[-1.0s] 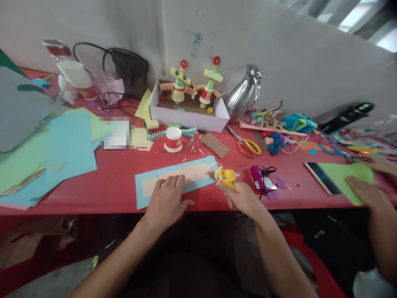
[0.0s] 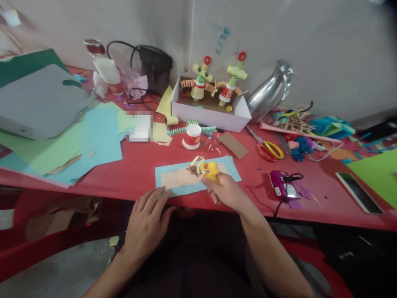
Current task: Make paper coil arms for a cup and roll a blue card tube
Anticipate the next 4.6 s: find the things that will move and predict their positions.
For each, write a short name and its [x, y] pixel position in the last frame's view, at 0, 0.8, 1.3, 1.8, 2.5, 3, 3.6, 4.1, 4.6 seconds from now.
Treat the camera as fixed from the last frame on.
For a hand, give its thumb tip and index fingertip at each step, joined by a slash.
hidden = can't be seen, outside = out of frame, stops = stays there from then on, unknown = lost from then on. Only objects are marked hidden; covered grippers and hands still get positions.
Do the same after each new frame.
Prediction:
yellow hot glue gun: [209, 171] [193, 208] [191, 208] [202, 205] [206, 204] [226, 183] [229, 172] [222, 162] [221, 165]
peach card strip: [187, 176] [196, 173] [198, 171] [198, 172] [199, 171] [200, 168] [200, 167] [197, 171] [195, 172]
left hand: [173, 207]/[174, 192] [170, 209]/[174, 194] [171, 209]/[176, 197] [168, 205]/[176, 196] [171, 202]/[177, 195] [180, 197]/[193, 183] [178, 196]/[193, 182] [175, 196]/[194, 185] [178, 198]/[193, 188]
right hand: [202, 178]/[207, 187] [188, 219]/[196, 215] [194, 218]/[197, 214] [202, 216]/[207, 213] [207, 213]/[210, 210] [217, 189]/[221, 203] [222, 176]/[227, 189] [217, 164]/[222, 177] [216, 170]/[221, 180]

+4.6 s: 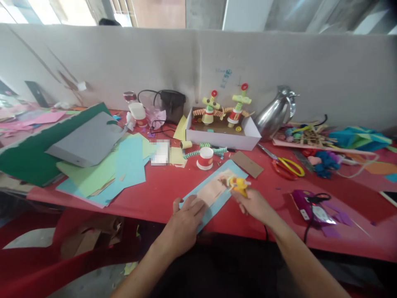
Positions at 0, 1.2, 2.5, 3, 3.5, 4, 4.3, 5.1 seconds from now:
yellow hot glue gun: [238, 184] [273, 170] stops
light blue card: [213, 191] [228, 195] [231, 190] [230, 191] [230, 189] stops
peach card strip: [212, 191] [227, 194] [231, 187] [230, 186] [230, 182] [231, 182] stops
left hand: [198, 218]/[211, 208] [202, 224]/[214, 218] [208, 207]/[223, 207] [208, 205]/[214, 207] [210, 196]/[214, 198] [211, 196]/[213, 201] [210, 192]/[211, 196] [221, 202]/[227, 190]
right hand: [233, 189]/[239, 199] [237, 240]/[230, 231] [247, 215]/[235, 212] [247, 214]/[237, 205] [245, 207]/[238, 204] [241, 206]/[237, 198] [231, 209]/[227, 199] [233, 206]/[228, 193]

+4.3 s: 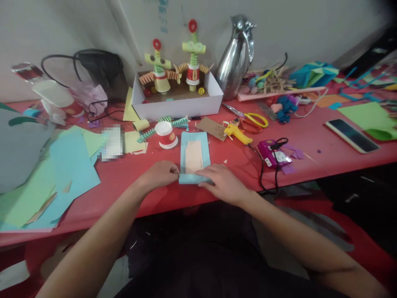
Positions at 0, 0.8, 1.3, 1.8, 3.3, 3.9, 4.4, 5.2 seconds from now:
left hand: [175, 175]/[178, 178] [189, 180]/[192, 166] [189, 174]/[192, 163] [188, 168]/[190, 162] [190, 169]/[191, 153] [184, 174]/[184, 176] [185, 179]/[182, 179] [186, 179]/[182, 181]
right hand: [199, 184]/[194, 175] [200, 180]/[195, 169] [201, 176]/[196, 163] [202, 170]/[202, 166] [207, 170]/[208, 171] [213, 177]/[215, 178] [213, 177]/[209, 169] [210, 177]/[211, 160]

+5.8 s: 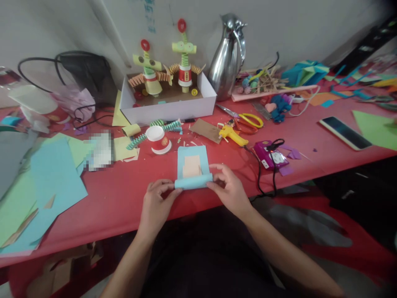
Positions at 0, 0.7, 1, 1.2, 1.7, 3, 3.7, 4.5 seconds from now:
light blue card: [193, 177] [191, 177] [191, 178] [190, 179] [188, 177] [189, 173] [188, 167] [189, 164]
left hand: [179, 187]/[177, 187] [179, 183]/[171, 177] [179, 182]/[170, 174] [179, 184]/[171, 175] [178, 181]/[170, 170] [180, 174]/[170, 162] [180, 168]/[171, 156] [181, 170]/[172, 149]
right hand: [207, 182]/[209, 169] [207, 185]/[204, 172] [207, 183]/[205, 172] [206, 184]/[204, 171] [205, 183]/[202, 170] [201, 177]/[198, 168] [199, 173]/[196, 162] [199, 169]/[197, 159]

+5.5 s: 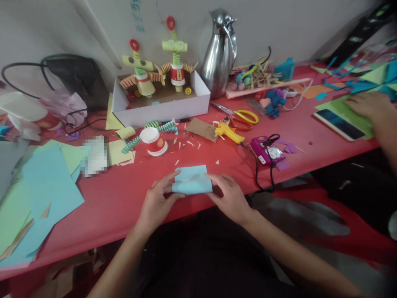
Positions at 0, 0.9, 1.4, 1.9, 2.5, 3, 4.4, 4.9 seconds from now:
light blue card: [192, 184] [191, 190] [190, 187] [191, 183] [191, 179] [189, 188] [166, 196] [159, 197]
left hand: [183, 192]/[179, 171] [182, 199]/[171, 176] [181, 189]/[171, 170] [181, 182]/[176, 171] [183, 176]/[179, 173] [181, 191]/[177, 185] [177, 197]/[173, 189] [174, 203]/[168, 195]
right hand: [209, 190]/[203, 176] [207, 196]/[207, 180] [205, 193]/[201, 183] [199, 190]/[196, 179] [196, 182]/[196, 176] [197, 194]/[195, 185] [157, 228]/[134, 193] [168, 202]/[149, 182]

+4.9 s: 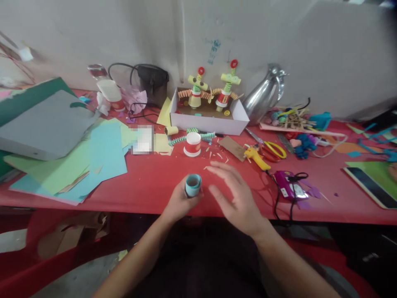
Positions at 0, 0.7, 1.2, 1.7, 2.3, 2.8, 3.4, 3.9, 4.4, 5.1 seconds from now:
light blue card: [193, 186] [198, 176] [204, 169] [201, 172] [196, 179] [201, 178] [210, 179] [194, 176] [192, 171] [191, 131]
left hand: [205, 195]/[200, 187] [185, 166]/[194, 172] [192, 182]/[190, 175] [187, 177]/[185, 183] [183, 186]/[184, 184] [190, 187]/[190, 186] [207, 191]/[205, 195] [185, 181]/[187, 179] [188, 179]/[186, 173] [185, 139]/[185, 137]
right hand: [210, 190]/[204, 169] [206, 176]/[204, 173] [213, 171]/[210, 172] [211, 177]/[208, 177] [204, 194]/[204, 180] [209, 183]/[207, 180] [217, 181]/[214, 179] [203, 183]/[202, 180] [205, 177]/[204, 174] [202, 134]/[201, 137]

